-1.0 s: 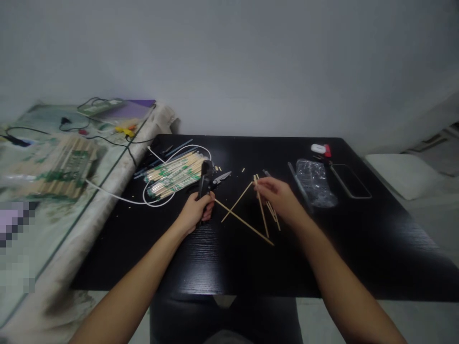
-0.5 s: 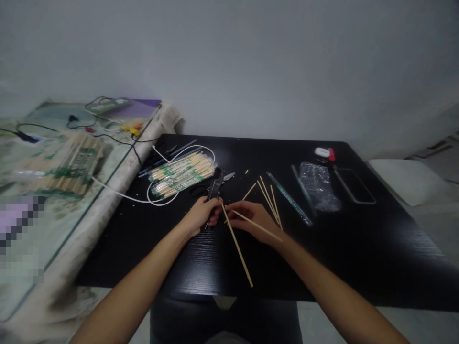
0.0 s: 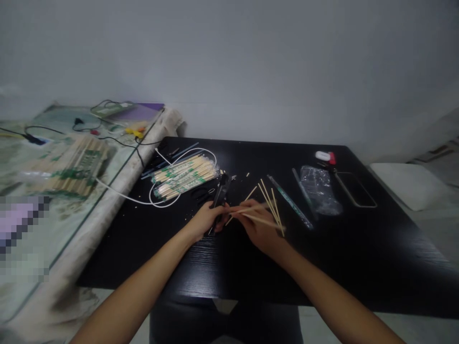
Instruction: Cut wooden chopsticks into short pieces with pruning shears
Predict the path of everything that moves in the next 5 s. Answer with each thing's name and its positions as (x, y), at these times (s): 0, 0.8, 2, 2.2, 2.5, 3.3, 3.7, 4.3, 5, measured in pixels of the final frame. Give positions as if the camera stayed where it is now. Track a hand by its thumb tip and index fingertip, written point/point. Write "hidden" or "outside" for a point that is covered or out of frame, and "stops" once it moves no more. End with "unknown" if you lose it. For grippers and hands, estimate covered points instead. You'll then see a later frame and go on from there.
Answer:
black pruning shears: (220, 197) (224, 192) (225, 183) (219, 188) (220, 195) (222, 197) (221, 196) (224, 186) (224, 193)
wooden chopstick: (252, 219) (234, 198) (237, 204) (236, 202) (236, 205) (236, 205) (235, 204) (252, 198) (249, 203)
wooden chopstick: (247, 210) (236, 197) (239, 204) (238, 203) (237, 206) (237, 206) (237, 205) (254, 200) (251, 204)
left hand: (230, 209)/(228, 212) (242, 200)/(233, 202) (238, 196)/(236, 191) (219, 199)/(219, 187) (205, 208)/(210, 190) (198, 207)/(205, 203) (193, 205)/(204, 197) (228, 192)/(224, 192) (227, 199)/(221, 206)
right hand: (238, 213)/(229, 210) (235, 213)/(233, 218) (236, 212)/(235, 217) (235, 211)/(234, 216) (234, 211)/(231, 214) (234, 210)/(230, 214) (234, 211)/(231, 214) (257, 209)/(253, 202) (240, 194)/(237, 198)

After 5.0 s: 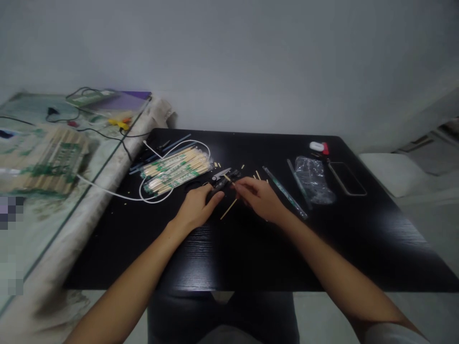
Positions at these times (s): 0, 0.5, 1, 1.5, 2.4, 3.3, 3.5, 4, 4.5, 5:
black pruning shears: (219, 186) (216, 186) (216, 185) (216, 185) (215, 185) (213, 193) (213, 193) (214, 188) (212, 183) (203, 177)
wooden chopstick: (245, 195) (238, 187) (238, 187) (239, 187) (239, 190) (243, 203) (243, 206) (247, 203) (250, 201) (253, 202)
wooden chopstick: (247, 196) (239, 188) (239, 188) (240, 188) (241, 191) (244, 201) (244, 201) (252, 203) (254, 200) (260, 202)
left hand: (223, 192)/(217, 199) (218, 192)/(214, 198) (213, 194)/(213, 198) (213, 194)/(213, 198) (213, 193)/(210, 197) (212, 200)/(215, 200) (213, 200)/(215, 201) (211, 197)/(213, 199) (212, 192)/(209, 199) (218, 187)/(208, 195)
right hand: (235, 186)/(232, 191) (230, 179)/(227, 184) (229, 178)/(226, 183) (229, 178)/(227, 185) (229, 182)/(227, 189) (228, 194)/(232, 205) (228, 193)/(231, 204) (227, 188)/(225, 194) (232, 188)/(231, 191) (251, 186)/(250, 187)

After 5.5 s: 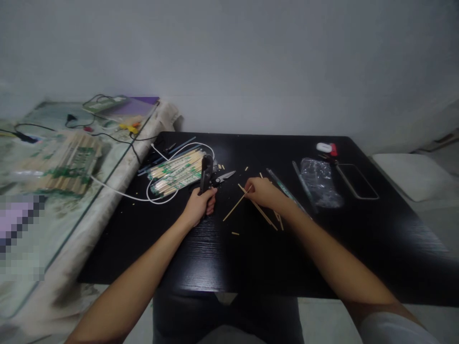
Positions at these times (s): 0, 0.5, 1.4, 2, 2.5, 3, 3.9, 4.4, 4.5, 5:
black pruning shears: (205, 178) (206, 178) (206, 178) (205, 178) (204, 176) (204, 175) (209, 182) (169, 167) (178, 156) (244, 149)
black-handled scissors: (220, 179) (220, 179) (220, 179) (220, 179) (220, 179) (220, 179) (216, 178) (176, 165) (176, 166) (175, 173)
wooden chopstick: (256, 205) (266, 208) (263, 198) hidden hidden hidden hidden hidden hidden hidden
wooden chopstick: (262, 209) (270, 205) (266, 196) hidden hidden hidden hidden hidden hidden hidden
wooden chopstick: (237, 203) (237, 203) (237, 203) (237, 203) (248, 214) (243, 191) (259, 181) (278, 176) (282, 172) hidden
short chopstick piece: (235, 233) (235, 233) (238, 195) (240, 177) stops
left hand: (219, 189)/(211, 200) (220, 188)/(210, 199) (220, 189)/(211, 199) (219, 188)/(211, 194) (218, 186)/(210, 191) (210, 185)/(207, 189) (206, 191)/(200, 189) (175, 174)/(166, 176) (184, 165)/(177, 166) (234, 163)/(234, 151)
right hand: (248, 196)/(246, 194) (263, 189)/(255, 181) (237, 216)/(237, 217) (243, 187)/(245, 184) (248, 198)/(248, 189) (232, 182)/(231, 188) (245, 165)/(240, 172) (242, 165)/(237, 168) (243, 164)/(237, 165) (267, 147)/(261, 154)

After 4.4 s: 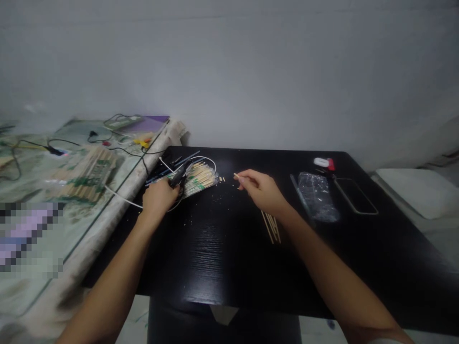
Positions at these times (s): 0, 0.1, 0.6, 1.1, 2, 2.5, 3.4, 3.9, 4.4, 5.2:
black pruning shears: (174, 179) (183, 168) (241, 164) (243, 167) stops
black-handled scissors: (181, 177) (180, 178) (178, 186) stops
wooden chopstick: (252, 189) (253, 188) (268, 188) (267, 188) (263, 180) (262, 179) (264, 184) stops
left hand: (179, 185)/(171, 186) (188, 177)/(182, 178) (232, 176)/(233, 166) (234, 179)/(234, 174) (232, 182)/(231, 182) (230, 180)/(229, 181) (232, 181)/(232, 180) (230, 181)/(229, 181) stops
right hand: (239, 179)/(235, 181) (240, 177)/(235, 178) (260, 163)/(255, 169) (260, 165)/(257, 172) (258, 165)/(257, 177) (256, 167)/(254, 169) (257, 166)/(254, 180) stops

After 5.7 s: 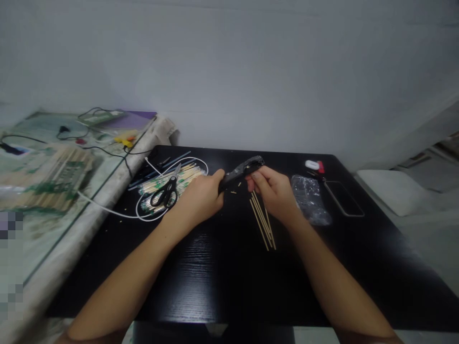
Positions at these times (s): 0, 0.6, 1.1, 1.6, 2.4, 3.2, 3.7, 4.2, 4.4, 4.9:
black pruning shears: (237, 174) (237, 174) (236, 174) (237, 174) (237, 174) (227, 168) (172, 131) (207, 176) (204, 184) (202, 189)
wooden chopstick: (258, 190) (257, 189) (257, 189) (258, 190) (258, 191) (255, 192) (257, 196) (243, 185) (240, 204) (231, 214)
left hand: (225, 188)/(223, 187) (223, 189)/(222, 188) (223, 188)/(221, 187) (223, 187)/(222, 183) (223, 187)/(223, 183) (220, 182)/(218, 186) (197, 151)/(192, 157) (218, 191)/(215, 201) (215, 197)/(211, 203) (217, 202)/(215, 205)
right hand: (252, 171)/(248, 184) (251, 172)/(247, 183) (249, 172)/(247, 182) (252, 173)/(249, 182) (252, 172)/(249, 188) (246, 174)/(240, 177) (247, 175)/(245, 169) (269, 172)/(276, 177) (266, 192)/(274, 196) (254, 228)/(269, 233)

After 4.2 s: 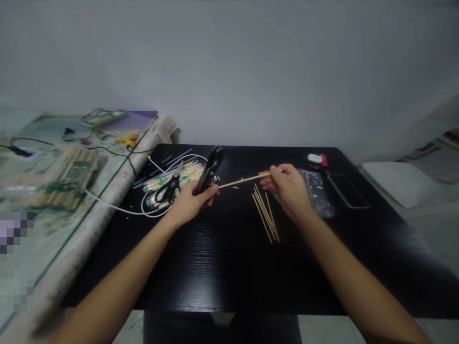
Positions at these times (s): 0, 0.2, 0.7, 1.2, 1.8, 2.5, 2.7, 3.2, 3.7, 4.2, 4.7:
black pruning shears: (208, 172) (206, 180) (204, 185) (202, 187) (200, 185) (227, 180) (228, 190) (218, 187) (217, 179) (214, 178) (208, 180)
wooden chopstick: (244, 180) (242, 199) (233, 208) (229, 213) (224, 220) (227, 204) (228, 207) (226, 203) stops
wooden chopstick: hidden hidden (259, 217) (259, 217) (259, 217) (230, 202) stops
left hand: (219, 187)/(217, 196) (217, 192)/(213, 199) (219, 198)/(217, 201) (219, 204)/(218, 204) (214, 197)/(212, 203) (227, 191)/(225, 191) (229, 200)/(229, 197) (229, 200)/(223, 199) (230, 196)/(226, 195) (226, 193)/(222, 194) (213, 193)/(213, 189)
right hand: (269, 167)/(277, 171) (267, 187)/(276, 191) (256, 222)/(271, 226) (242, 232)/(255, 231) (259, 214)/(254, 210) (227, 207)/(224, 202) (227, 210)/(226, 213) (225, 212)/(223, 217) (225, 212)/(223, 216) (222, 204)/(218, 199) (226, 202)/(221, 204)

